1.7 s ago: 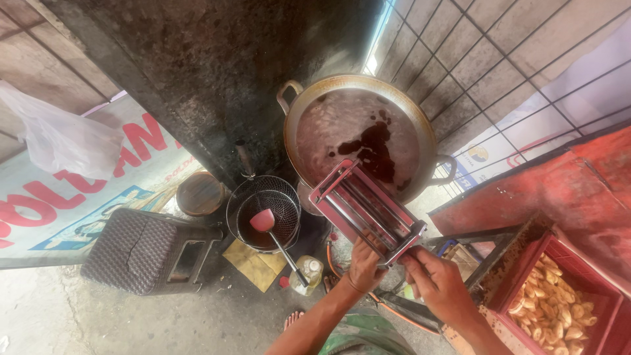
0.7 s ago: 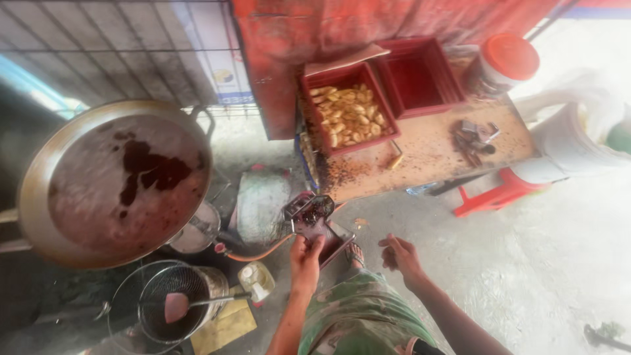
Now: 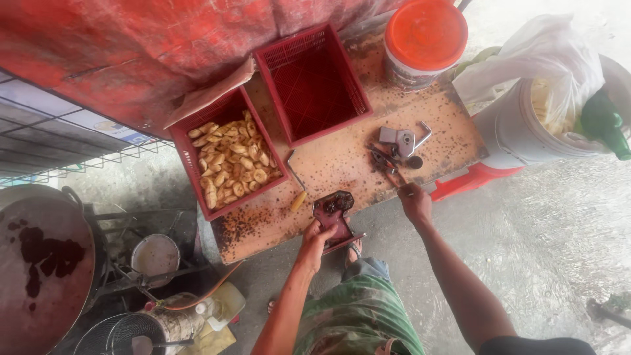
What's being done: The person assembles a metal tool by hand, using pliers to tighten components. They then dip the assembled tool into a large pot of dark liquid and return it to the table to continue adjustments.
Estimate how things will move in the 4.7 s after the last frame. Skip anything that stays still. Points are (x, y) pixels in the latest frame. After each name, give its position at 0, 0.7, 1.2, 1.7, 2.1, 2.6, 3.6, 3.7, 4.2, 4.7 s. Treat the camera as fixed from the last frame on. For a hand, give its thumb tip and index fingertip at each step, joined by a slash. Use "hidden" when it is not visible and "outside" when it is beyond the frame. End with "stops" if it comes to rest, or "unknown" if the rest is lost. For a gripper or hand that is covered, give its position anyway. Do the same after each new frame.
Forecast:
metal pasta roller machine: (336, 220) (346, 211) (354, 205) (354, 206) (352, 206) (354, 205) (354, 206) (353, 206) (351, 212) (347, 219)
left hand: (336, 225)/(339, 214) (345, 216)/(343, 207) (347, 216)/(336, 203) (349, 204)/(336, 193) (340, 201)/(329, 188) (347, 200)/(334, 188) (350, 200)/(334, 186) (343, 197)/(333, 184) (341, 198)/(334, 192) (310, 225)/(304, 219)
right hand: (397, 183)/(398, 181) (383, 171)/(385, 167) (367, 190)/(366, 186) (370, 189)/(365, 187) (367, 186)/(364, 184) (370, 191)/(366, 185) (373, 196)/(370, 181) (372, 195)/(369, 184) (367, 198)/(367, 190) (393, 185)/(391, 179)

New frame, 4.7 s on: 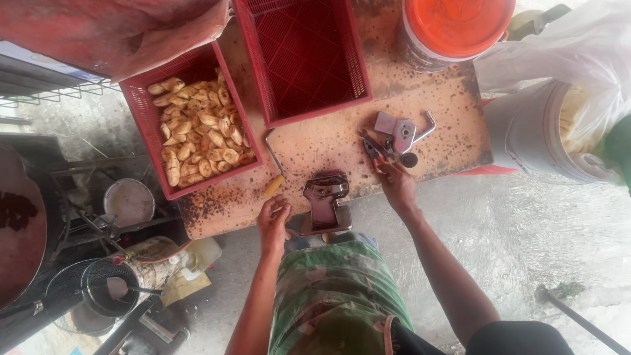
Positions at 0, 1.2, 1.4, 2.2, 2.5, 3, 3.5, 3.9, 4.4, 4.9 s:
metal pasta roller machine: (326, 202) (339, 197) stops
left hand: (287, 205)/(282, 196) (335, 190)/(334, 187) stops
right hand: (380, 173)/(380, 166) (357, 187)/(355, 184) (354, 183)/(357, 180) stops

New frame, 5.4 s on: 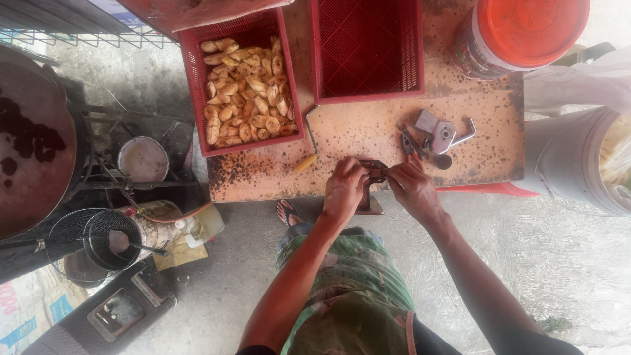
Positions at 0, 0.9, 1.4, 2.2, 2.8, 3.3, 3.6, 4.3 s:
metal pasta roller machine: (371, 185) (371, 186) (371, 186) (370, 186) (367, 185) (354, 185) (359, 183) (370, 185)
left hand: (366, 178)/(364, 174) (365, 177)/(364, 174) (366, 177)/(364, 174) (366, 176)/(363, 174) (384, 184)/(374, 172) (376, 182)/(384, 173) (390, 180)/(401, 163) (370, 187)/(359, 169)
right hand: (387, 176)/(387, 172) (388, 176)/(386, 169) (385, 177)/(388, 172) (385, 177)/(386, 170) (405, 167)/(406, 163) (392, 162)/(391, 163) (388, 165)/(391, 158) (368, 164)/(367, 162)

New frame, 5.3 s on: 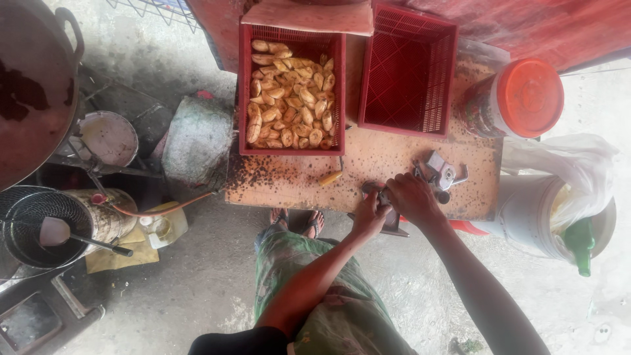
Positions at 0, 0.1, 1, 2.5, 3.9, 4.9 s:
metal pasta roller machine: (385, 207) (386, 207) (386, 209) (385, 217) (387, 233) (388, 213)
left hand: (393, 202)/(386, 188) (394, 202)/(387, 191) (394, 202)/(389, 192) (394, 186)/(408, 193) (387, 231)/(387, 211) (395, 250)/(396, 223)
right hand: (385, 192)/(393, 191) (385, 190)/(392, 189) (391, 192)/(392, 190) (408, 208)/(410, 207) (411, 251)/(408, 244) (419, 249)/(417, 244)

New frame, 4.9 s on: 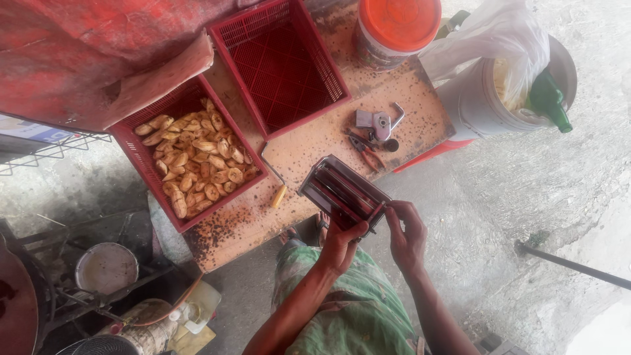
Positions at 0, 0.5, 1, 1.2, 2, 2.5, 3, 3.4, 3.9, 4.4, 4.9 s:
metal pasta roller machine: (344, 195) (340, 191) (337, 197) (338, 197) (349, 208) (336, 209) (338, 205) (335, 196) (331, 196) (332, 195) (343, 196)
left hand: (366, 226)/(357, 199) (367, 227)/(359, 203) (375, 224)/(364, 204) (381, 228)/(376, 212) (354, 207)/(359, 199) (351, 211)/(356, 204) (358, 207)/(360, 201) (358, 200)/(356, 197) (356, 203)/(354, 199) (358, 204)/(353, 199) (371, 211)/(371, 212)
right hand: (389, 210)/(387, 206) (387, 213)/(387, 208) (394, 218)/(392, 210) (396, 223)/(391, 214) (385, 210)/(385, 200) (373, 209)/(376, 209) (380, 205)/(381, 212) (366, 226)/(358, 229) (363, 228)/(354, 236) (364, 228)/(354, 236) (372, 238)/(366, 240)

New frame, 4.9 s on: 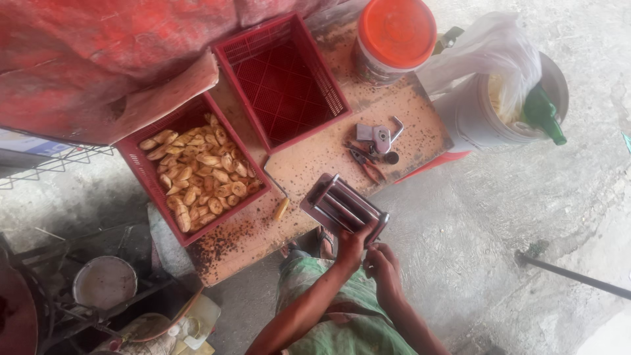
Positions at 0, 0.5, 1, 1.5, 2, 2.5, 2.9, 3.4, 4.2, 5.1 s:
metal pasta roller machine: (344, 208) (351, 212) (344, 215) (341, 215) (344, 216) (331, 207) (316, 201) (318, 207) (324, 204) (328, 205)
orange-handled pliers: (366, 165) (366, 165) (366, 165) (366, 165) (366, 165) (369, 154) (369, 157) (366, 139) stops
small dark wrench: (361, 152) (361, 152) (361, 152) (361, 152) (361, 152) (361, 152) (360, 153) (375, 152) (341, 157) (349, 175)
left hand: (372, 223)/(372, 224) (379, 228)/(378, 229) (371, 229)/(370, 227) (367, 229)/(366, 225) (357, 212)/(365, 214) (310, 185)/(323, 180) (305, 193)/(290, 191) (320, 213)/(307, 189) (327, 190)/(314, 184) (333, 191)/(321, 184)
right hand: (374, 250)/(368, 252) (378, 253)/(369, 259) (370, 256)/(362, 257) (370, 254)/(361, 258) (389, 232)/(383, 239) (358, 164)/(360, 148) (356, 171)/(360, 152) (387, 149)/(383, 151) (346, 139)/(345, 137) (361, 160)/(358, 161)

